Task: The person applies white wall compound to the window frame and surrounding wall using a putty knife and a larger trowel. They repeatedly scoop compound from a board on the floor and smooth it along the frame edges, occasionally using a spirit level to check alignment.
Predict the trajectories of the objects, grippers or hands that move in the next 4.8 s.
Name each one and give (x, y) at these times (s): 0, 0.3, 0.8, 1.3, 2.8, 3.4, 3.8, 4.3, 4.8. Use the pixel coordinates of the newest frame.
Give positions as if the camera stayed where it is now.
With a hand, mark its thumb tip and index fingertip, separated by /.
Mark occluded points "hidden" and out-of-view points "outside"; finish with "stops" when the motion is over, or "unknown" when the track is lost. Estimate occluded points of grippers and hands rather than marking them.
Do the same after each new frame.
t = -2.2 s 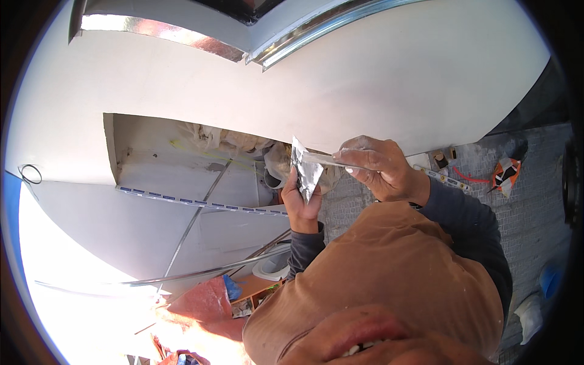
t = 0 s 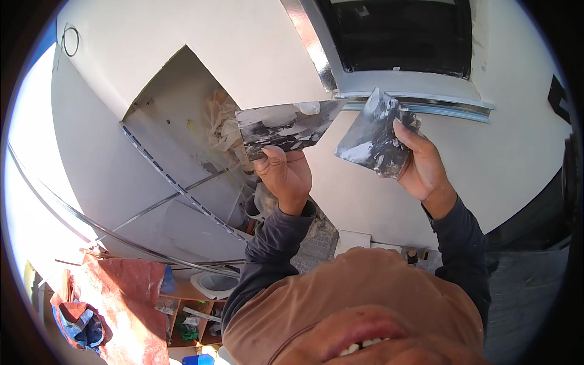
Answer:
plaster-smeared steel scraper blade: (285, 128) (328, 129) (280, 79) (280, 68) (281, 66) (280, 65) (279, 65) (276, 66) (272, 106)
plaster-smeared steel scraper blade: (377, 135) (398, 101) outside outside outside outside outside (320, 26) (422, 129)
left hand: (267, 148)/(268, 122) (315, 138)/(314, 124) (288, 60)/(274, 5) (289, 50)/outside (291, 46)/(286, 1) (289, 47)/(285, 2) (287, 48)/(285, 2) (288, 46)/(282, 7) (272, 86)/(253, 65)
right hand: (396, 130)/(386, 119) (418, 90)/(401, 76) outside outside outside (341, 5)/outside outside (340, 37)/(314, 14) (413, 137)/(418, 108)

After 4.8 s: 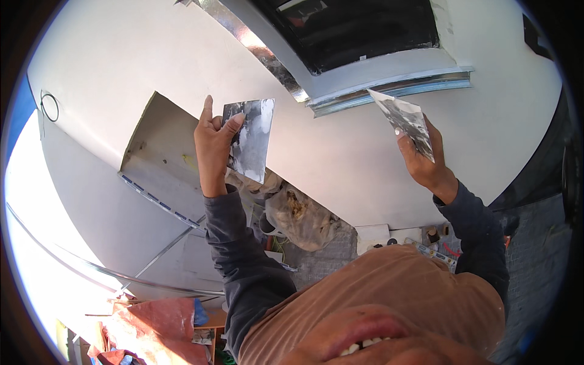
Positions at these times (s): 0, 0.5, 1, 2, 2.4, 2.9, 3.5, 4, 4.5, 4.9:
plaster-smeared steel scraper blade: (250, 137) (314, 204) (340, 191) (280, 136) (281, 136) (279, 135) (279, 136) (354, 206) (321, 206) (388, 201)
plaster-smeared steel scraper blade: (404, 123) (351, 193) (374, 202) (323, 88) (313, 82) (295, 69) (337, 53) (361, 221) (440, 249) (436, 321)
left hand: (244, 119)/(222, 101) (297, 193)/(310, 184) (333, 212)/(331, 204) (285, 123)/(273, 75) (287, 122)/(276, 81) (285, 120)/(277, 79) (285, 124)/(269, 79) (337, 204)/(348, 201) (310, 194)/(320, 197) (375, 186)/(384, 181)
right hand: (397, 134)/(394, 102) (362, 203)/(344, 195) (381, 181)/(367, 177) (317, 71)/(317, 73) (304, 69)/(307, 73) (281, 47)/(286, 50) (357, 9)/(348, 14) (375, 230)/(362, 217) (437, 254)/(440, 253) (442, 314)/(441, 316)

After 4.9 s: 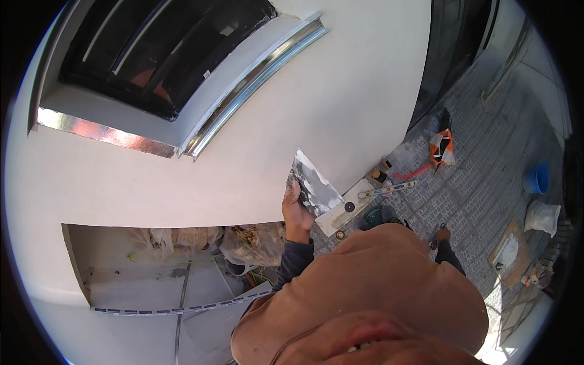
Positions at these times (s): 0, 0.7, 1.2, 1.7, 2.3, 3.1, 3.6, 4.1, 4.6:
plaster-smeared steel scraper blade: (314, 185) (269, 146) (269, 149) (270, 148) (265, 171) (282, 171) (286, 174) (381, 232) (437, 229)
plaster-smeared steel scraper blade: (437, 238) (409, 201) (377, 165) (363, 182) (355, 165) (424, 271) (432, 252) (444, 217) (456, 264)
left hand: (293, 182)/(299, 171) (254, 138)/(252, 131) (255, 144)/(252, 135) (257, 144)/(256, 137) (240, 171)/(246, 162) (269, 156)/(267, 152) (275, 166)/(278, 158) (370, 223)/(375, 219) (429, 223)/(432, 220)
right hand: (438, 229)/(439, 231) (417, 206)/(418, 206) (381, 163)/(379, 159) (368, 180)/(362, 170) (364, 168)/(360, 160) (425, 266)/(428, 267) (431, 250)/(435, 250) (443, 225)/(446, 218) (458, 267)/(454, 265)

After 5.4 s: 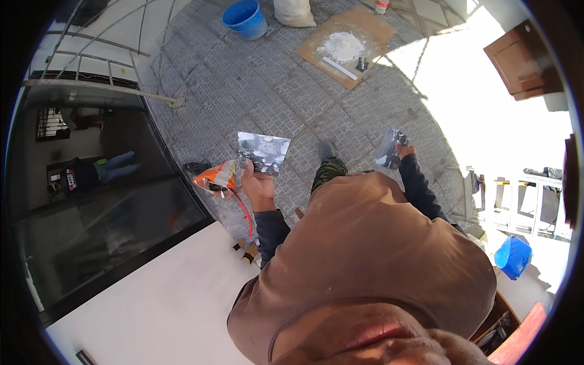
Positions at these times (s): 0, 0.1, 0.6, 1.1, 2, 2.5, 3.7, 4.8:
plaster-smeared steel scraper blade: (263, 153) (281, 121) (334, 60) (347, 63) (318, 50) (318, 49) (332, 50) (336, 44)
plaster-smeared steel scraper blade: (391, 149) (397, 137) (387, 82) (363, 48) (352, 42) (351, 50) (345, 45) (348, 43)
left hand: (247, 158)/(245, 151) (264, 126)/(262, 121) (323, 62)/(320, 61) (334, 61)/(337, 61) (308, 50)/(309, 49) (308, 50)/(309, 49) (324, 51)/(326, 50) (328, 41)/(328, 43)
right hand: (393, 141)/(395, 141) (402, 131)/(403, 131) (390, 77)/(388, 72) (368, 50)/(361, 48) (355, 44)/(350, 44) (354, 50)/(350, 52) (348, 46)/(342, 44) (352, 39)/(347, 43)

